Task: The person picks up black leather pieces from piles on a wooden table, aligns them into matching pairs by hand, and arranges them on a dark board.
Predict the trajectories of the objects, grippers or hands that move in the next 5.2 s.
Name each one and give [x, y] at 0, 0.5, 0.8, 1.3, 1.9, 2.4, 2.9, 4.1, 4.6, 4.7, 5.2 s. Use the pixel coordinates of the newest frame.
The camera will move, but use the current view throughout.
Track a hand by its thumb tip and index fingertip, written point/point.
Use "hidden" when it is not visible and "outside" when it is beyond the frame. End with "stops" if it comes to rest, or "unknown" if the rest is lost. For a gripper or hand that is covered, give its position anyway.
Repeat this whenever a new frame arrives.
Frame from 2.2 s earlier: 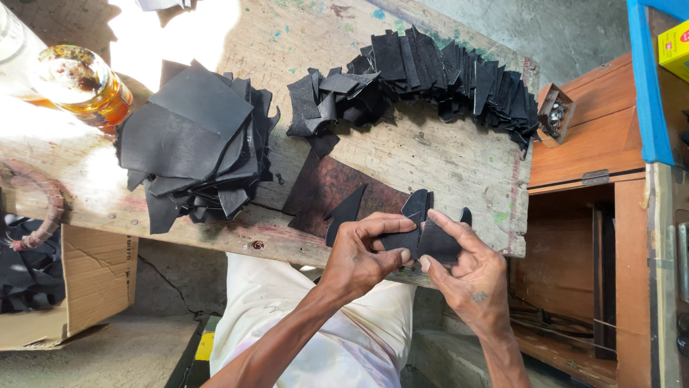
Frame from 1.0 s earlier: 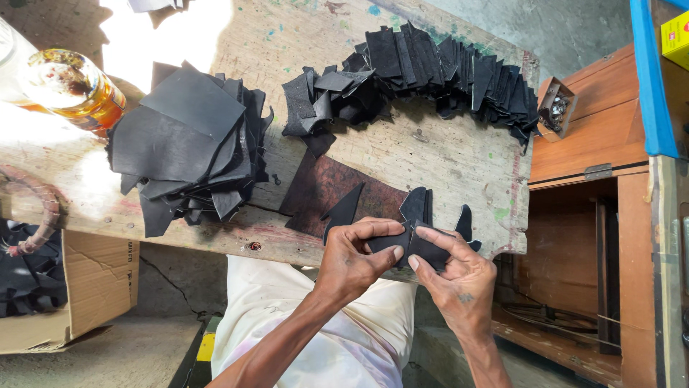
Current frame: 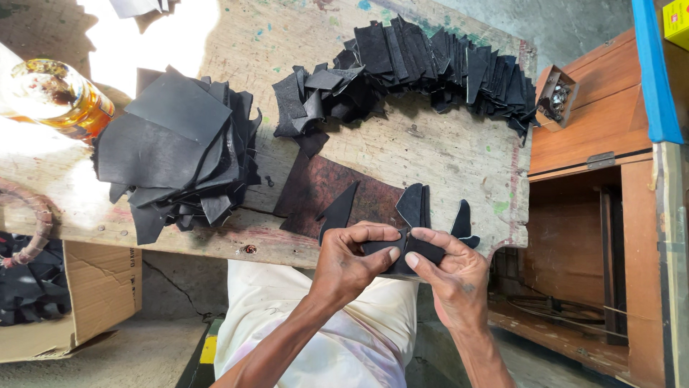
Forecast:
black leather piece: [385, 253] [380, 258] [381, 260] [382, 267] [382, 272] [383, 274] [383, 275] [384, 257] [390, 239] [389, 240] [379, 262]
black leather piece: [423, 253] [416, 259] [416, 261] [413, 267] [412, 272] [413, 274] [411, 276] [416, 254] [416, 236] [416, 234] [399, 249]
left hand: [398, 253]/[398, 239] [392, 249]/[392, 240] [393, 250]/[392, 242] [391, 248]/[390, 240] [391, 245]/[393, 249] [392, 249]/[394, 251] [391, 251]/[392, 253] [387, 236]/[387, 243] [379, 229]/[381, 246] [381, 234]/[383, 249] [375, 252]/[367, 259]
right hand: [410, 258]/[416, 233] [405, 257]/[409, 236] [408, 258]/[412, 239] [408, 253]/[414, 229] [409, 252]/[419, 233] [408, 253]/[419, 235] [404, 256]/[414, 238] [406, 238]/[400, 238] [398, 249]/[392, 248] [397, 249]/[391, 255] [380, 250]/[381, 253]

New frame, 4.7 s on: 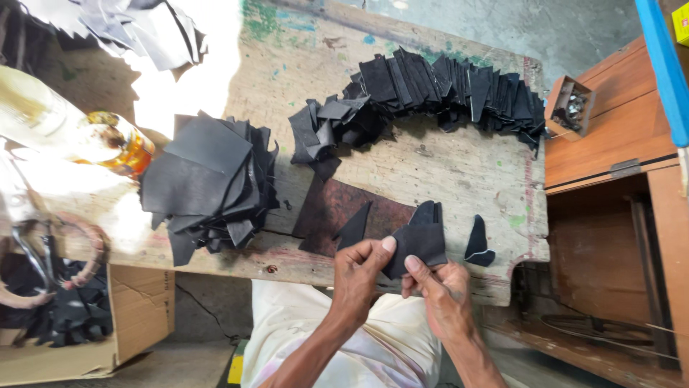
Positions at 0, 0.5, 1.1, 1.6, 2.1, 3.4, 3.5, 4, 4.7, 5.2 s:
black leather piece: [402, 251] [393, 273] outside hidden hidden hidden hidden hidden hidden hidden
black leather piece: [430, 245] [416, 260] outside hidden hidden hidden hidden hidden hidden hidden
triangular black leather piece: [423, 213] [423, 213] [423, 213] [423, 213] [423, 213] [387, 202] [387, 201] [391, 207] [410, 232] [411, 234]
four-sided black leather piece: hidden hidden hidden hidden [435, 205] [435, 205] [433, 206] [455, 214] [438, 235] [430, 239]
left hand: [393, 246]/[396, 261] [389, 264]/[382, 271] outside [159, 32]/[151, 20] [407, 232]/[422, 214] [389, 209]/[388, 182] [387, 209]/[388, 187] [391, 209]/[393, 191] [404, 258]/[407, 225] [407, 262]/[411, 227]
right hand: [410, 259]/[406, 266] [399, 262]/[400, 265] [425, 238]/[428, 226] [467, 220]/[465, 209] [522, 232]/[523, 223] [436, 221]/[441, 201] [445, 218]/[444, 203] [463, 210]/[457, 212] [430, 256]/[435, 225] [427, 259]/[433, 222]

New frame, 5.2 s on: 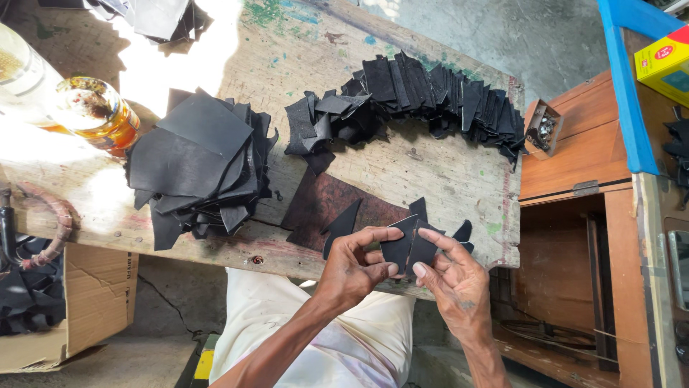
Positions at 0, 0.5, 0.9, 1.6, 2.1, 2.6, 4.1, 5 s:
triangular black leather piece: [398, 244] [399, 242] [399, 242] [391, 244] [389, 251] [387, 251] [382, 254] [359, 241]
four-sided black leather piece: [424, 249] [424, 244] [425, 245] [417, 248] [414, 255] [412, 256] [409, 256] [379, 249]
left hand: [395, 270]/[401, 236] [396, 270]/[399, 233] [396, 270]/[398, 233] [396, 261]/[392, 232] [394, 261]/[392, 239] [392, 261]/[390, 238] [378, 263]/[375, 235] [355, 255]/[347, 225]
right hand: [415, 268]/[422, 232] [414, 268]/[422, 228] [413, 269]/[421, 227] [406, 268]/[416, 229] [408, 270]/[413, 240] [407, 269]/[412, 240] [416, 262]/[424, 231] [480, 249]/[483, 236]

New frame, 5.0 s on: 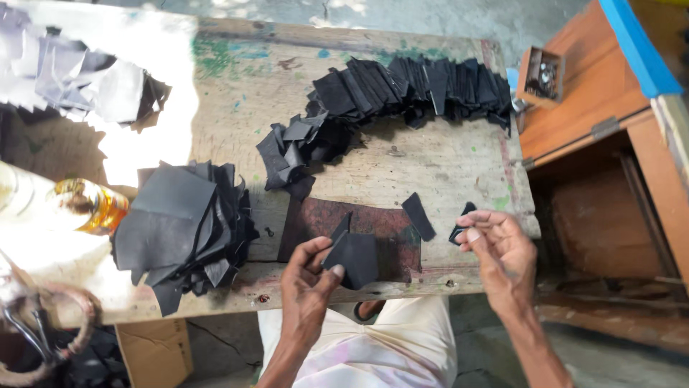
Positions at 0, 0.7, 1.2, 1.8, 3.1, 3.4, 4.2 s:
triangular black leather piece: [342, 257] [379, 246] [409, 239] [405, 232] [386, 247] [387, 245] [444, 238]
four-sided black leather piece: [363, 260] [400, 247] [429, 240] [423, 238] [405, 246] [407, 243] [470, 234]
long pointed black leather piece: [341, 226] [341, 226] [341, 226] [341, 226] [320, 217] stops
left hand: [341, 271]/[330, 243] [378, 252]/[364, 232] [398, 248]/[388, 233] [346, 263]/[331, 233] [323, 224]/[313, 214] [345, 232]/[344, 222] [431, 250]/[423, 227]
right hand: [466, 234]/[467, 219] [415, 243]/[409, 222] [427, 232]/[421, 209] [440, 248]/[442, 224] [403, 276]/[411, 234] [456, 232]/[454, 222] [468, 233]/[471, 221]

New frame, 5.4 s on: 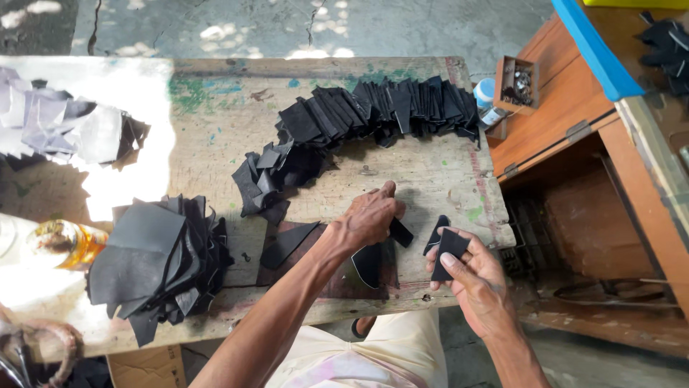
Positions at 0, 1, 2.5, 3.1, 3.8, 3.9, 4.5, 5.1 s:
four-sided black leather piece: [450, 254] [374, 271] [370, 268] [372, 267] [382, 262] [380, 263] [368, 271] [367, 272]
narrow black leather piece: [399, 232] [353, 269] [352, 270] [355, 271] [339, 280] [335, 281] [352, 274] [350, 275]
left hand: [380, 223]/[398, 214] [356, 290]/[353, 260] [356, 299]/[351, 255] [356, 286]/[352, 254] [338, 274]/[332, 253] [335, 278]/[322, 246] [356, 296]/[354, 258] [356, 300]/[353, 256]
right hand: [446, 257]/[442, 233] [375, 283]/[377, 262] [371, 292]/[372, 255] [373, 293]/[375, 257] [384, 290]/[387, 254] [383, 291]/[385, 254] [371, 294]/[371, 258] [370, 295]/[371, 258]

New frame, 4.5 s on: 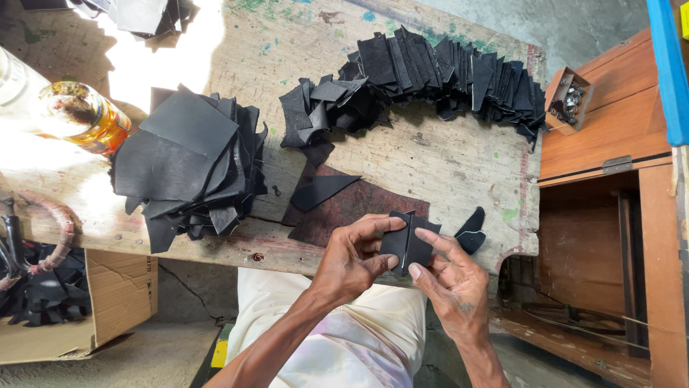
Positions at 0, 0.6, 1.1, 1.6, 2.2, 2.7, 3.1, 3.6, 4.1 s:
four-sided black leather piece: [421, 245] [419, 245] [419, 245] [418, 245] [415, 246] [416, 251] [413, 259] [413, 261] [413, 273]
narrow black leather piece: [395, 242] [392, 243] [392, 243] [393, 244] [390, 242] [390, 249] [390, 259] [390, 262] [388, 272]
left hand: [396, 265]/[404, 227] [396, 270]/[402, 225] [396, 271]/[400, 224] [396, 267]/[398, 223] [396, 267]/[395, 224] [395, 261]/[393, 230] [395, 264]/[399, 238] stops

